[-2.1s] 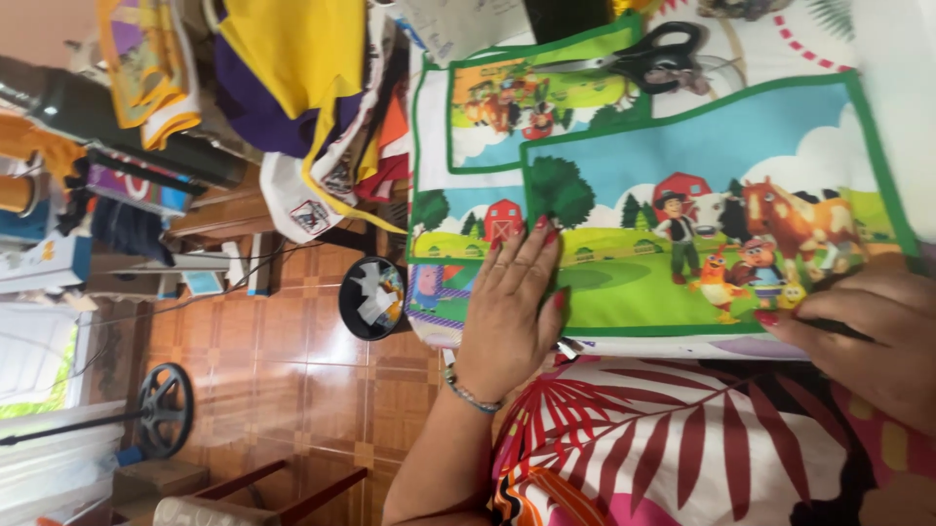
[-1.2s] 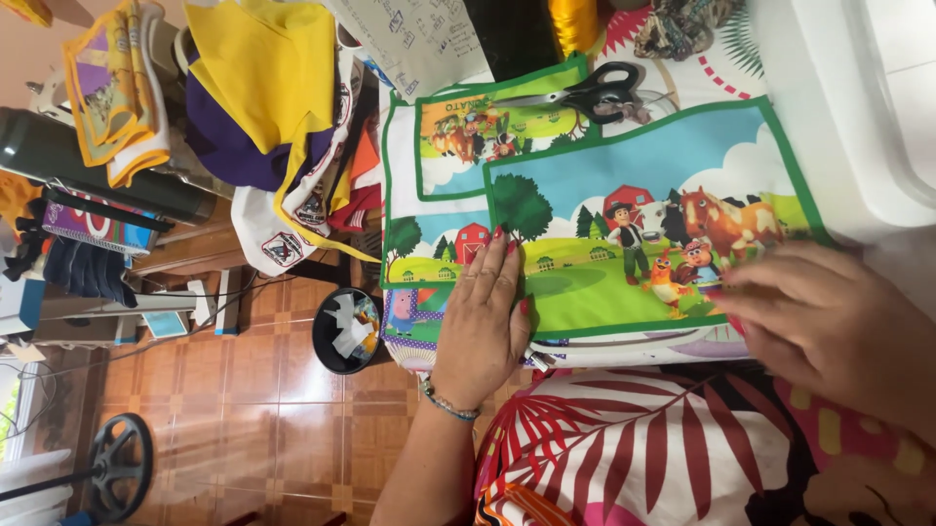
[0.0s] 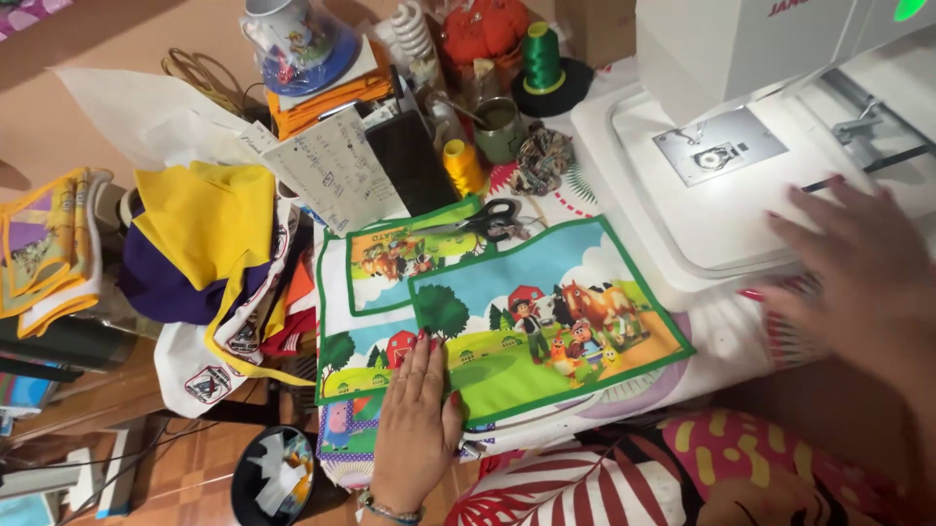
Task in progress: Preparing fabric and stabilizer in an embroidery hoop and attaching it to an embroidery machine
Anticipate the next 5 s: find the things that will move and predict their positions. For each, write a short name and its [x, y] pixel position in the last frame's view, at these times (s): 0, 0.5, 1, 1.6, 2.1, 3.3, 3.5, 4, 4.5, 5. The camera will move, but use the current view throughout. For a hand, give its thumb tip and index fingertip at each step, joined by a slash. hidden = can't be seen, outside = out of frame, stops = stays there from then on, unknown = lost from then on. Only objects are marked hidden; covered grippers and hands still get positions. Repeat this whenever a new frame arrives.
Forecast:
white inner embroidery hoop: [731, 178] [737, 266] [524, 353] [505, 343] [492, 315] [510, 320] stops
small farm-print cloth with lettering: [409, 256] [409, 256] [409, 256] [409, 256] [409, 256] [377, 259] [381, 255] [325, 216] [428, 197] [443, 209]
right hand: [760, 288]/[763, 231] [784, 401]/[736, 363] [594, 444]/[551, 439] [560, 419]/[513, 427] [545, 389]/[494, 395] [402, 241]/[384, 235] [376, 252]/[362, 212] [353, 157]/[346, 150] [475, 197]/[460, 174] [560, 281]/[543, 252]

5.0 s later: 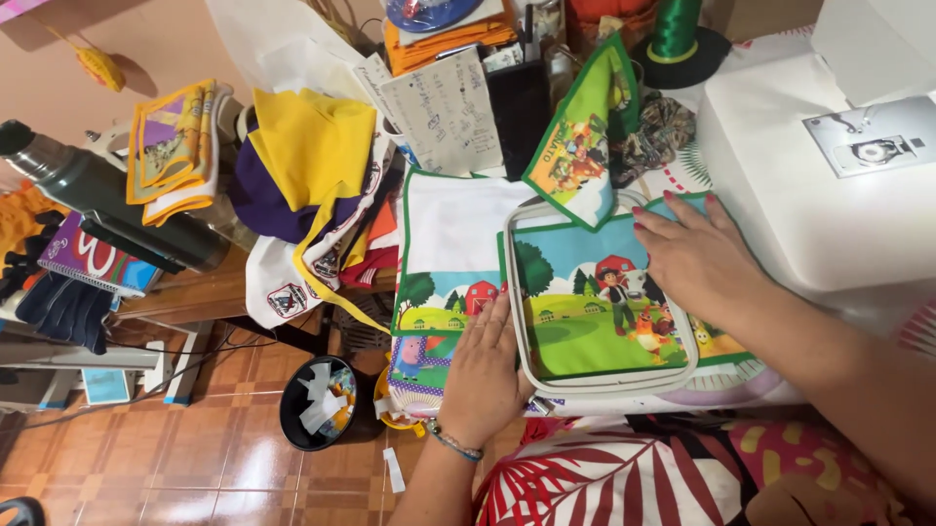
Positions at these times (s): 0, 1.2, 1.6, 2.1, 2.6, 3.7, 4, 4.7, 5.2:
left hand: [536, 364]/[517, 304] [535, 362]/[516, 307] [524, 357]/[512, 306] [501, 357]/[505, 301] [502, 361]/[510, 302] [522, 342]/[515, 292] [523, 347]/[515, 295] [528, 349]/[515, 298] [473, 305]/[477, 273]
right hand: [652, 264]/[638, 231] [645, 255]/[634, 226] [644, 261]/[633, 231] [644, 258]/[635, 230] [646, 258]/[636, 230] [640, 256]/[635, 226] [640, 252]/[621, 226] [527, 298]/[496, 270] [528, 294]/[495, 268]

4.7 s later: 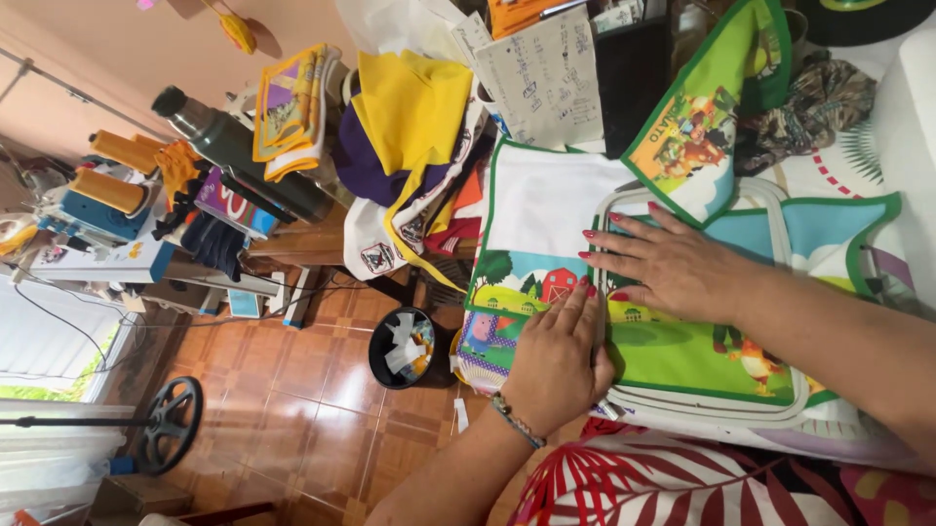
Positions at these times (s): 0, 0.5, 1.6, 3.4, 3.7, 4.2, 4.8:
left hand: [607, 349]/[600, 292] [552, 293]/[561, 258] [670, 320]/[653, 250] [614, 380]/[603, 346] [605, 385]/[575, 364] [606, 384]/[560, 366] [598, 381]/[563, 354]
right hand: [615, 291]/[584, 255] [617, 287]/[583, 253] [713, 455]/[673, 356] unknown

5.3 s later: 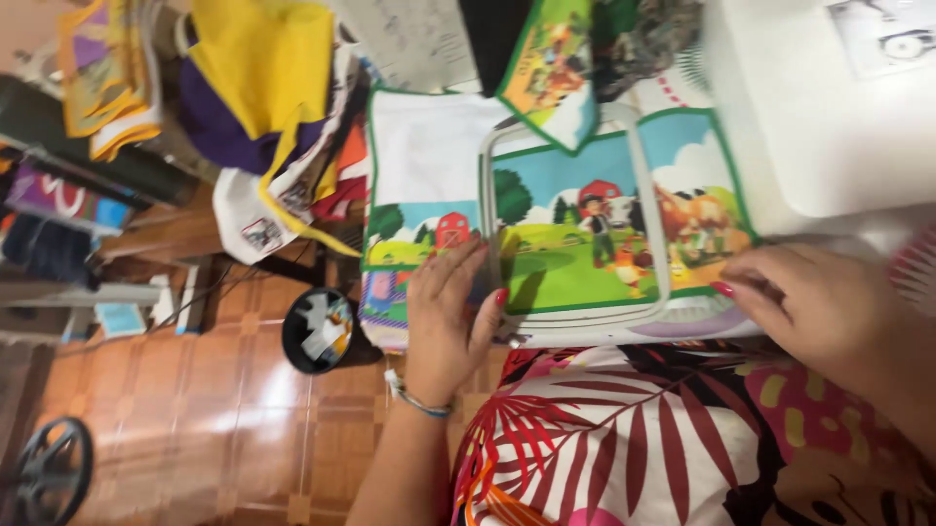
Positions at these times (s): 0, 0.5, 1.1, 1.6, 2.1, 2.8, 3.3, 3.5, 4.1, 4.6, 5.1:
large farm-print fabric with green trim: [614, 216] [620, 212] [615, 214] [617, 221] [615, 217] [622, 183] stops
small gray hoop clip: hidden outside outside outside outside outside outside outside [834, 148] [656, 248] [639, 255]
left hand: [504, 292]/[492, 248] [700, 317]/[700, 252] [682, 300]/[690, 218] [522, 306]/[489, 233] [515, 305]/[484, 238] [547, 327]/[544, 278] [652, 336]/[655, 265] [651, 270]/[692, 272] [672, 261]/[689, 271] [674, 250]/[694, 258] [686, 253]/[714, 254]
right hand: [734, 285]/[730, 269] [746, 303]/[748, 235] [693, 284]/[690, 280] [657, 274]/[707, 295] [646, 283]/[667, 297] [644, 359]/[618, 276] outside outside outside [702, 270]/[706, 259] [687, 302]/[689, 259]

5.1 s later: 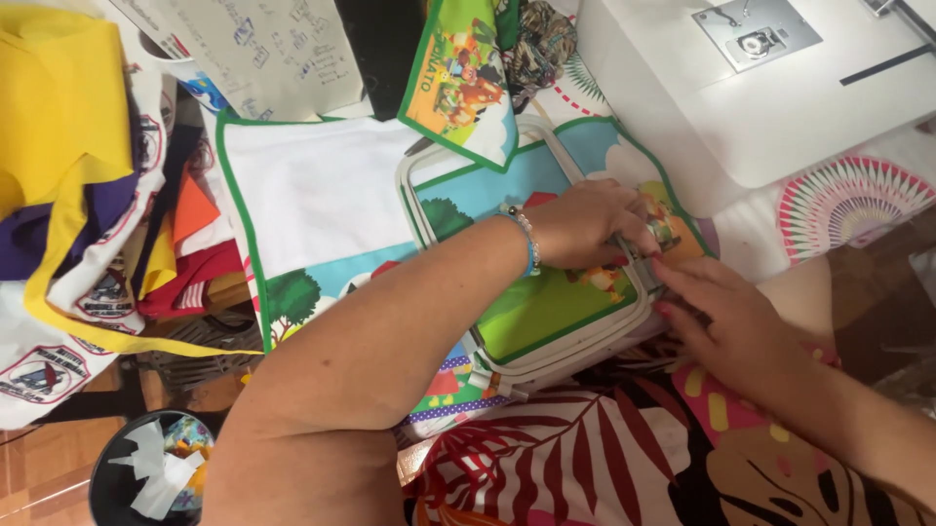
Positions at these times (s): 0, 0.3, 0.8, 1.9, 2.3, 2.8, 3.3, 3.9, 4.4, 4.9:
small gray hoop clip: [649, 273] [647, 274] [643, 270] [642, 265] [635, 258] [624, 251] [621, 248] [614, 242] [619, 244] [630, 244]
left hand: [625, 257]/[653, 253] [618, 259]/[646, 258] [625, 258]/[646, 261] [630, 265]/[648, 262] [622, 250]/[641, 247] [608, 245]/[621, 234] [613, 250]/[620, 233] [619, 252]/[621, 238] [621, 260]/[622, 237] [645, 284]/[644, 252]
right hand: [666, 305]/[654, 263] [670, 286]/[659, 261] [657, 272]/[686, 291] [658, 279]/[680, 296] [651, 268]/[680, 292] [641, 274]/[681, 287] [639, 275]/[682, 282] [640, 278]/[677, 293] [639, 265]/[673, 296] [646, 264]/[685, 299]

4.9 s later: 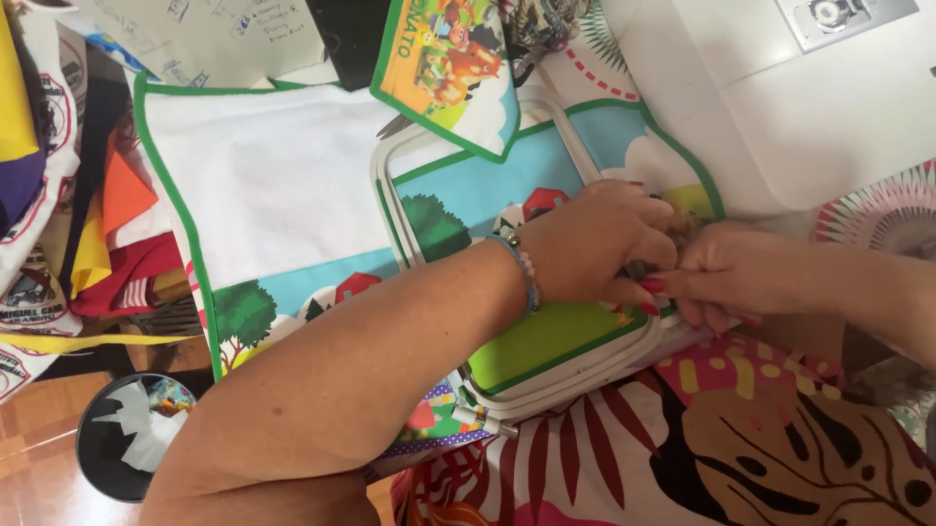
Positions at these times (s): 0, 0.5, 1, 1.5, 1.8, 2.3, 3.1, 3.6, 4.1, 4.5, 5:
white inner embroidery hoop: [516, 251] [520, 251] [516, 251] [515, 250] [515, 251] [517, 254] [513, 267] [528, 260] [549, 267] [499, 245] [554, 244]
large farm-print fabric with green trim: [548, 197] [548, 197] [548, 197] [548, 197] [548, 197] [548, 197] [548, 197] [548, 197] [548, 197] [548, 197] [572, 214]
outer embroidery hoop with screw: [573, 390] [573, 390] [573, 390] [573, 390] [573, 390] [573, 390] [573, 390] [573, 390] [573, 390] [573, 390] [597, 366]
small gray hoop clip: [646, 278] [641, 270] [646, 274] [645, 269] [644, 273] hidden hidden [681, 286] [768, 423] [744, 422] [692, 384]
left hand: [657, 313]/[659, 276] [653, 304]/[664, 264] [640, 299]/[649, 254] [656, 311]/[649, 254] [651, 310]/[648, 254] [650, 259]/[674, 201] [586, 142]/[634, 106] [638, 290]/[672, 290] [589, 229]/[610, 193] [386, 180]/[360, 154] [427, 169]/[402, 173]
right hand: [659, 283]/[700, 328] [665, 285]/[681, 302] [653, 291]/[708, 315] [663, 282]/[704, 311] [661, 283]/[702, 314] [633, 262]/[650, 248] [609, 230]/[585, 216] [683, 302]/[698, 283] [737, 372]/[739, 382] [710, 409]/[678, 420] [663, 355]/[626, 387]

